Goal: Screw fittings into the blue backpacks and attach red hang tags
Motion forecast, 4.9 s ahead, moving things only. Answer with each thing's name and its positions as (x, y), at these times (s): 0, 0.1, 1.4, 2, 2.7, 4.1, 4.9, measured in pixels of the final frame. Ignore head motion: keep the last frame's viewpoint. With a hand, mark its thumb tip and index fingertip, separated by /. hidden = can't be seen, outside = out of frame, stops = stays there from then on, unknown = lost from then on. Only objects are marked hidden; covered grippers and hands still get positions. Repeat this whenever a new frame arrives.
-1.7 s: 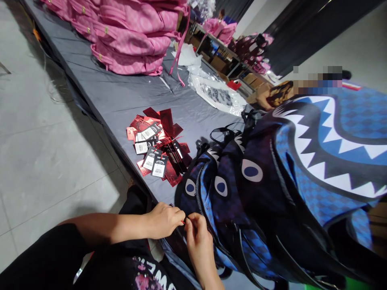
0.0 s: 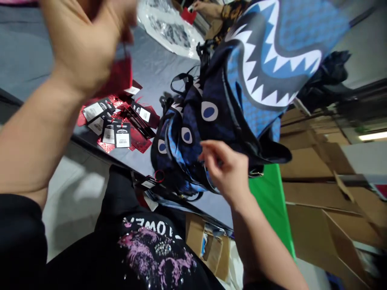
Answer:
red hang tag with barcode card: hidden hidden (154, 174) (170, 174) (183, 176) (178, 185) hidden
right hand: (202, 147)/(197, 141) (203, 164)/(200, 156) (202, 168)/(199, 169) (209, 168)/(206, 166) (206, 168)/(201, 171) (193, 175)/(190, 177) (196, 176)/(194, 180)

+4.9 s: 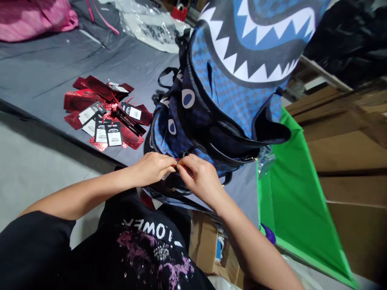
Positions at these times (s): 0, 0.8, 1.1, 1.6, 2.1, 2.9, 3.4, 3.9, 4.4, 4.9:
left hand: (173, 167)/(172, 170) (177, 164)/(176, 162) (179, 167)/(176, 162) (179, 166)/(176, 162) (178, 164)/(175, 162) (158, 134)/(162, 129) (120, 100)/(120, 103) (117, 93)/(120, 99) (111, 93)/(116, 94) (116, 98)/(118, 95)
right hand: (178, 165)/(177, 170) (177, 162)/(179, 164) (178, 162)/(179, 166) (178, 160)/(183, 159) (177, 159)/(181, 159) (177, 154)/(179, 149) (129, 100)/(131, 102) (126, 105)/(126, 107) (120, 101)/(119, 103) (121, 102)/(122, 102)

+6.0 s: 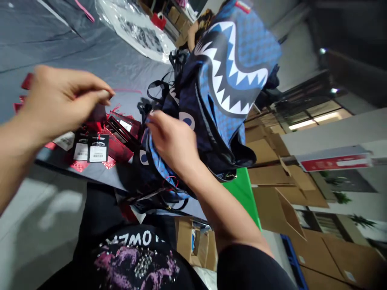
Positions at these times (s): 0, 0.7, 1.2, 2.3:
right hand: (153, 123)/(149, 119) (207, 157)/(206, 162) (211, 170)/(205, 165) (204, 179)/(203, 183)

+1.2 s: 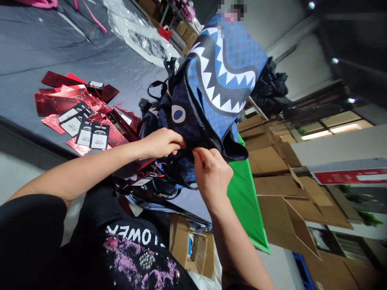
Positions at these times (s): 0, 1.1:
left hand: (177, 147)/(185, 151) (181, 157)/(185, 158)
right hand: (198, 153)/(194, 150) (188, 156)/(187, 161)

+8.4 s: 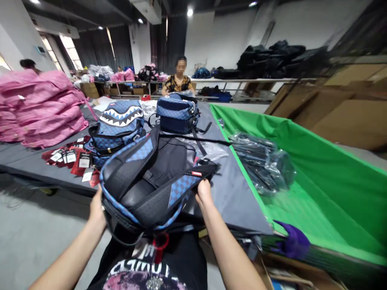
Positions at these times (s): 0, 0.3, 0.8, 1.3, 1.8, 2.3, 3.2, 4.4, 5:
blue checkered shark backpack: (151, 181) (154, 189) (169, 183) (169, 175) (166, 173) (165, 171) (165, 168) (167, 162) (166, 169)
green electric screwdriver: (199, 168) (215, 169) (199, 174) (203, 190) (204, 186) (205, 172) (202, 168) (204, 170) (200, 175)
left hand: (109, 185)/(116, 191) (133, 216)/(136, 201) (176, 215)/(181, 208) (194, 179)/(187, 176) (185, 179)/(182, 172) (182, 176)/(181, 177) stops
right hand: (195, 172)/(195, 176) (207, 172)/(211, 170) (190, 184)/(191, 172) (195, 199)/(204, 179) (194, 184)/(196, 171) (191, 169)/(193, 175) (187, 169)/(190, 175) (189, 171)/(191, 175) (189, 173)/(191, 176)

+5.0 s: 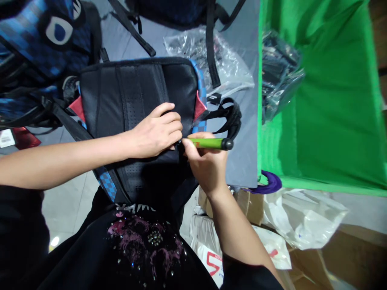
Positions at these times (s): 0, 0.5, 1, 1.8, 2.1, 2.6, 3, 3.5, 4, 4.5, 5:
blue checkered shark backpack: (142, 129) (105, 159) (138, 203) (149, 184) (150, 182) (150, 176) (145, 172) (137, 169) stops
green electric screwdriver: (207, 143) hidden (172, 219) (187, 173) (173, 165) (169, 157) (172, 157) (165, 156) (169, 159) (166, 158) (169, 158)
left hand: (179, 142)/(173, 139) (176, 191)/(152, 154) (140, 152)/(170, 128) (158, 139)/(187, 99) (150, 136)/(180, 95) (149, 128)/(177, 90) (162, 132)/(179, 91) (150, 113)/(175, 91) (157, 124)/(177, 94) (158, 124)/(178, 94) (154, 121)/(177, 95)

